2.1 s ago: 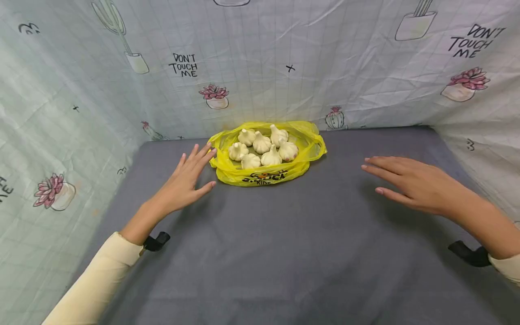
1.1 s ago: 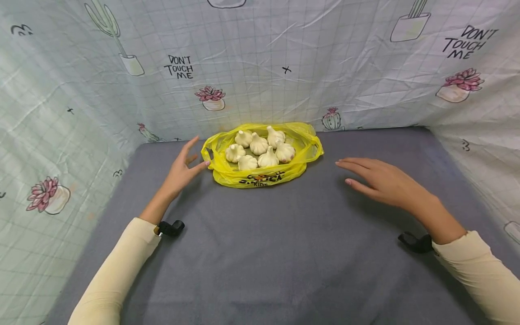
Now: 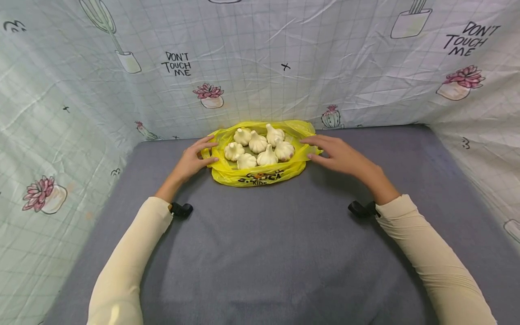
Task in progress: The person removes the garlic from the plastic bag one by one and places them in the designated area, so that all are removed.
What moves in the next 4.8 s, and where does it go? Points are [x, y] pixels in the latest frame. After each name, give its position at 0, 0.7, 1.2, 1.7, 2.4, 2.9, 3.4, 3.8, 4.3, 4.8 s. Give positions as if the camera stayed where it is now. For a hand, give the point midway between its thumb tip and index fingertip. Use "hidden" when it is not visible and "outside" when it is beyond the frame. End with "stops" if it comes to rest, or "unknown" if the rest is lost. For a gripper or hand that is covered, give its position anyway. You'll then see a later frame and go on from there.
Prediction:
white garlic bulb: [284, 151] [284, 151] [284, 151] [284, 151] [287, 154] [287, 155] [288, 156] [288, 156] [291, 153] [299, 152]
left hand: [217, 151] [218, 154] [218, 158] [218, 160] [220, 161] [220, 164] stops
right hand: [303, 150] [286, 141] [281, 141] [280, 142] [280, 147] [281, 151] [281, 152] [283, 151] [286, 148] [295, 146]

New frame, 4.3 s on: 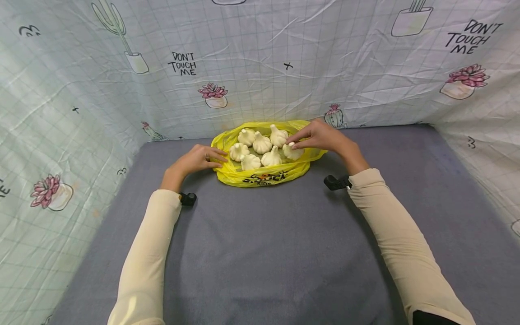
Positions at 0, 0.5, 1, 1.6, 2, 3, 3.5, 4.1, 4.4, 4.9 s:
white garlic bulb: [292, 151] [300, 150] [312, 149] [326, 146] [333, 143] [343, 133] [343, 129] [338, 134] stops
right hand: [288, 146] [297, 145] [309, 145] [326, 139] [334, 136] [344, 126] [341, 121] stops

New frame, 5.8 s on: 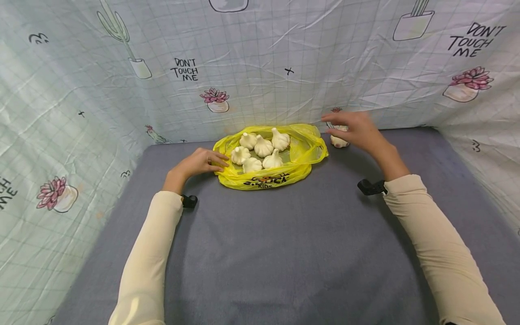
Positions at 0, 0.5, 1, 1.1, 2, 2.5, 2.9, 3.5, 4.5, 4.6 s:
white garlic bulb: [272, 162] [272, 162] [272, 162] [272, 162] [272, 162] [272, 162] [272, 161] [275, 158] [288, 160] [290, 161]
right hand: [324, 127] [309, 133] [293, 139] [290, 140] [277, 150] [274, 152] [273, 153] [275, 151] [283, 148] [284, 148]

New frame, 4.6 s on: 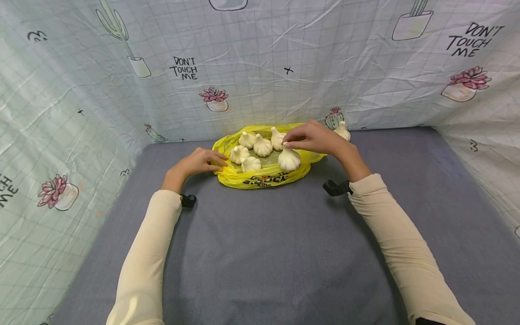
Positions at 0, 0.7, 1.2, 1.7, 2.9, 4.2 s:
white garlic bulb: [289, 160] [301, 158] [311, 155] [324, 155] [336, 153] [352, 146]
right hand: [283, 147] [291, 144] [302, 147] [319, 146] [332, 143] [353, 136]

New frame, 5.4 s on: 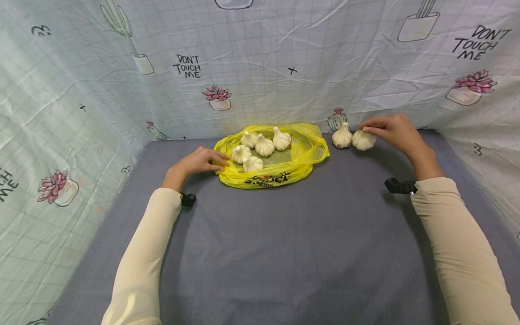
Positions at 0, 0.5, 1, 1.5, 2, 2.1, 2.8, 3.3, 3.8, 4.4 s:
right hand: [362, 128] [364, 126] [367, 124] [364, 125] [363, 126] [364, 126] [345, 125] [322, 138] [299, 152] [270, 158]

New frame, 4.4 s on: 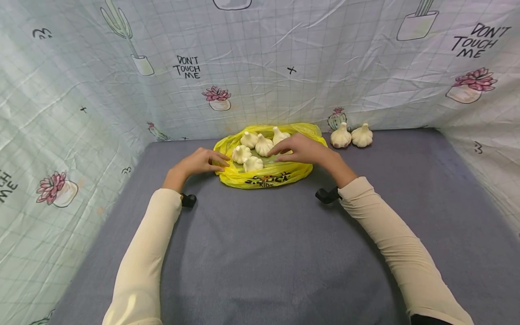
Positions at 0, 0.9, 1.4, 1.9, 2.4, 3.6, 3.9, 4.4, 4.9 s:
white garlic bulb: [253, 164] [253, 164] [253, 164] [253, 164] [256, 161] [273, 158] [277, 157] [283, 158] [288, 158]
right hand: [270, 159] [242, 160] [242, 163] [244, 159] [248, 157] [266, 155] [271, 155] [276, 156] [282, 155]

